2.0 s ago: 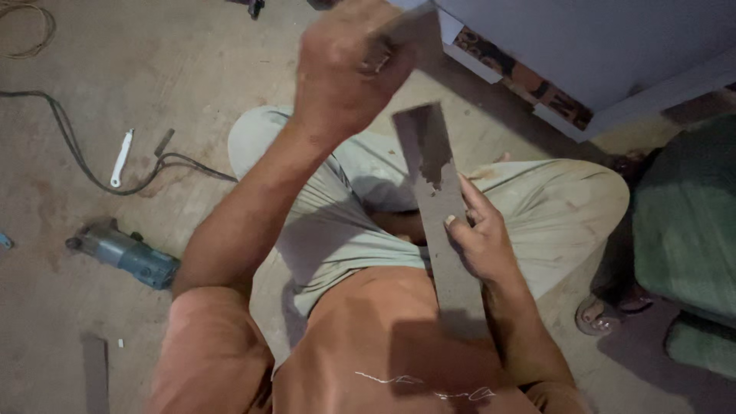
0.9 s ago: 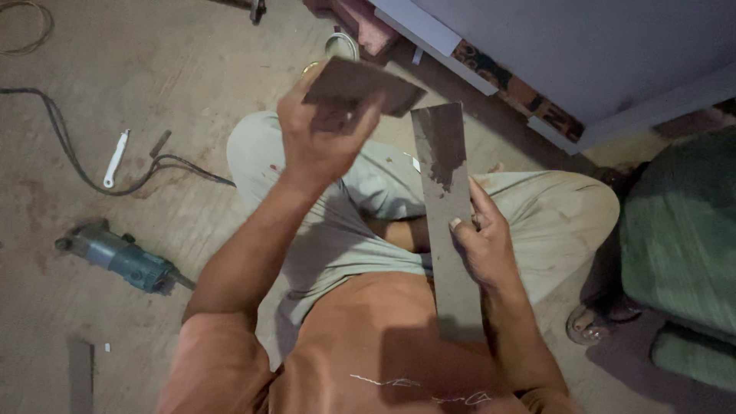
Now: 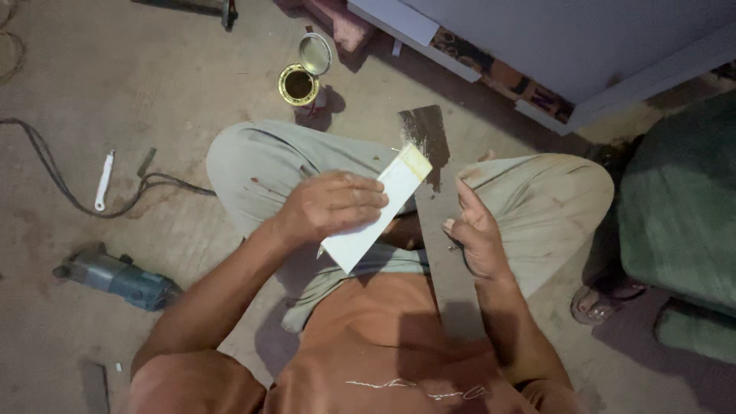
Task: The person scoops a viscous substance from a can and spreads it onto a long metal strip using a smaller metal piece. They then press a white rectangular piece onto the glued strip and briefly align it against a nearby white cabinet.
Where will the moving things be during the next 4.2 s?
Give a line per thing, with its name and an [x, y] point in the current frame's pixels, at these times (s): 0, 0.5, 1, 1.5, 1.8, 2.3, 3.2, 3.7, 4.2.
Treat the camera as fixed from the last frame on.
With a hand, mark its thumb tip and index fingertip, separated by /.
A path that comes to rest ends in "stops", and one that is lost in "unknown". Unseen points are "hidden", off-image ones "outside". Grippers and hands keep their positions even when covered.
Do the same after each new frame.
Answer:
long gray-brown strip: [443, 221] [442, 215] [440, 221] [439, 224] [439, 225] [456, 219] [452, 224] [444, 224] [430, 231]
short spreader strip, white on one side and brown on the other: [377, 208] [368, 194] [328, 87] [360, 108] [363, 120] [333, 107] [306, 95] [292, 70] [263, 57]
left hand: [372, 220]/[372, 214] [386, 203]/[385, 189] [353, 94]/[350, 83] [367, 114]/[352, 93] [371, 124]/[361, 105] unknown
right hand: [448, 224]/[447, 177] [448, 220]/[450, 166] [447, 225]/[447, 172] [445, 229]/[445, 176] [445, 230]/[442, 178] [460, 221]/[464, 170] [454, 226]/[462, 184] [450, 231]/[456, 189] [438, 253]/[437, 214]

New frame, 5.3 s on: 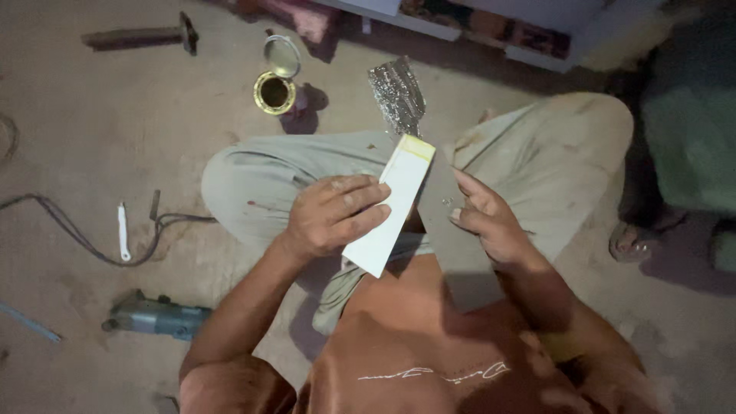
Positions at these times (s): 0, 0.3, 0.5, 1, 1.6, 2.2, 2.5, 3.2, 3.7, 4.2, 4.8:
long gray-brown strip: [435, 186] [448, 188] [448, 178] [445, 183] [442, 179] [437, 186] [431, 188] [431, 192] [436, 191] stops
short spreader strip, white on one side and brown on the other: [390, 206] [403, 241] [377, 234] [373, 128] [322, 79] [366, 113] [328, 77] [345, 80] [320, 95] [335, 91] [372, 109]
left hand: [374, 221]/[384, 208] [382, 257]/[392, 245] [368, 233]/[370, 221] [367, 142]/[358, 131] [344, 103]/[323, 88] [373, 130]/[353, 113] [355, 103]/[335, 91] [364, 103]/[343, 90] [332, 104]/[316, 96] [349, 104]/[333, 94] [383, 128]/[366, 119]
right hand: [451, 215]/[436, 170] [463, 215]/[448, 166] [462, 217]/[448, 165] [465, 225]/[455, 174] [464, 224]/[453, 170] [460, 227]/[449, 177] [457, 229]/[444, 178] [455, 230]/[443, 182] [456, 228]/[445, 177] [460, 228]/[451, 178] [459, 229]/[450, 180]

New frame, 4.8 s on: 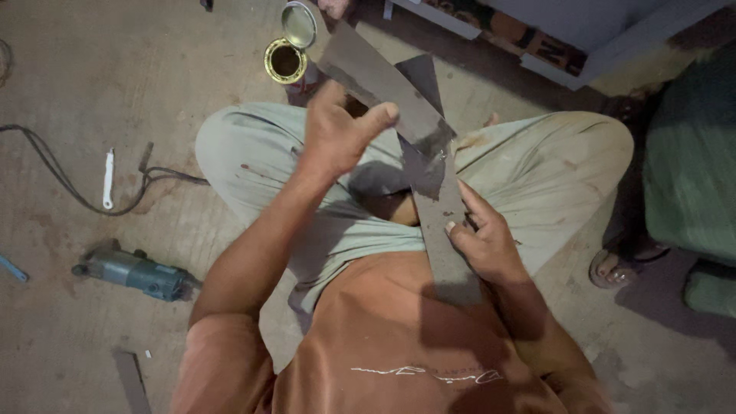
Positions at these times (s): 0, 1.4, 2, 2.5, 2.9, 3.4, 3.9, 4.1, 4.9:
long gray-brown strip: [436, 184] [460, 179] [488, 186] [499, 169] [495, 161] [509, 155] [509, 146] [508, 147] [526, 135]
short spreader strip, white on one side and brown on the other: [385, 90] [428, 250] [448, 279] [437, 304] [439, 217] [440, 267] [413, 283] [432, 272] [437, 257]
left hand: [393, 110]/[378, 99] [425, 245]/[432, 233] [435, 276]/[453, 266] [425, 294]/[439, 287] [433, 214]/[442, 200] [431, 259]/[444, 251] [414, 279]/[420, 270] [422, 273]/[434, 267] [427, 259]/[438, 250]
right hand: [451, 225]/[451, 176] [511, 197]/[469, 193] [522, 180]/[474, 162] [544, 142]/[504, 122] [533, 147]/[480, 128] [565, 119]/[517, 105] [572, 105]/[526, 98] [570, 103]/[522, 101] [595, 96]/[551, 84]

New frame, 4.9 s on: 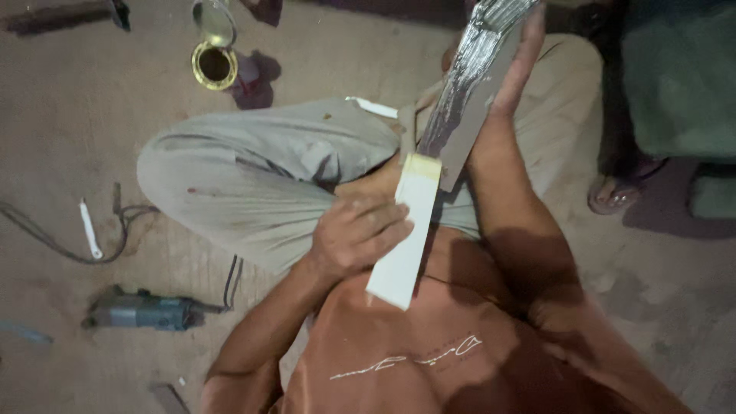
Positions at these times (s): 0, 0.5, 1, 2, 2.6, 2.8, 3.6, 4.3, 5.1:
long gray-brown strip: [477, 75] [459, 87] [441, 109] [441, 111] [479, 42] [508, 27] [540, 75] [542, 89] [531, 90]
short spreader strip, white on one side and brown on the other: [406, 231] outside outside [393, 65] [418, 147] [437, 165] [466, 191] [372, 96] [392, 110]
left hand: [397, 235]/[404, 224] [307, 27]/[296, 22] outside [395, 78]/[385, 73] [414, 146]/[408, 140] [429, 172]/[423, 164] [455, 200]/[444, 197] [393, 114]/[393, 115] [396, 122]/[391, 114]
right hand: [539, 11]/[490, 9] [501, 84]/[434, 70] [478, 92]/[414, 102] [476, 69]/[417, 82] [491, 67]/[460, 22] [520, 67]/[481, 7] [570, 113]/[568, 29] [578, 126]/[549, 44] [577, 120]/[538, 45]

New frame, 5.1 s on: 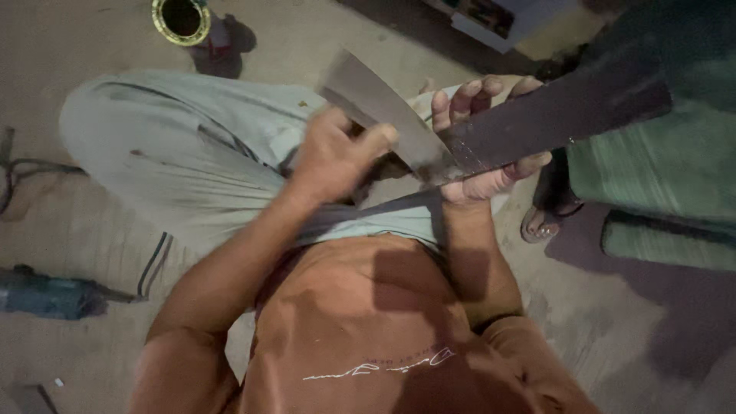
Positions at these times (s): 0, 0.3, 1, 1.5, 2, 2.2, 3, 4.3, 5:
long gray-brown strip: [514, 129] [513, 128] [510, 129] [515, 128] [512, 122] [511, 123] [519, 120] [522, 112] [447, 118]
short spreader strip, white on one side and brown on the other: [388, 117] [372, 81] [378, 111] [354, 106] [374, 107] [387, 125] [364, 118] [373, 148] outside
left hand: [391, 129]/[384, 121] [375, 102]/[374, 108] [381, 132]/[381, 123] [367, 127]/[366, 120] [379, 129]/[376, 130] [387, 136]/[385, 127] [367, 137]/[362, 136] [367, 154]/[365, 152] outside
right hand: [547, 163]/[528, 92] [546, 163]/[530, 89] [549, 152]/[528, 77] [554, 154]/[538, 77] [540, 152]/[520, 82] [537, 152]/[516, 80] [566, 139]/[539, 70] [567, 129]/[540, 66] [526, 62]/[489, 23]

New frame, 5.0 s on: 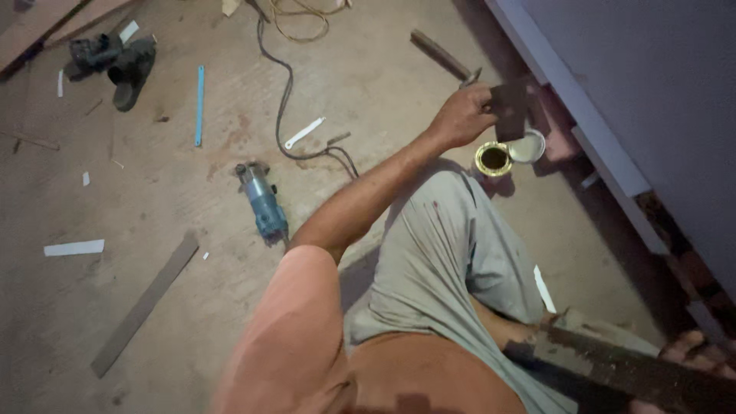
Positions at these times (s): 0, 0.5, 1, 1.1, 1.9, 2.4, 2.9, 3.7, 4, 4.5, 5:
long gray-brown strip: [638, 374] [709, 408] [713, 392] [707, 384] [696, 374] [694, 376] [719, 390] outside outside outside outside
short spreader strip, white on one side and brown on the other: [509, 112] [497, 146] [503, 163] [499, 163] [503, 132] [493, 134] [504, 194] [537, 367] [522, 349] [582, 389] [574, 384]
left hand: [506, 115]/[502, 107] [491, 142]/[494, 130] [495, 160]/[496, 154] [494, 164]/[495, 159] [496, 134]/[494, 128] [493, 131]/[489, 130] unknown
right hand: outside outside outside outside outside/[731, 362] outside/[727, 357] outside outside outside outside outside

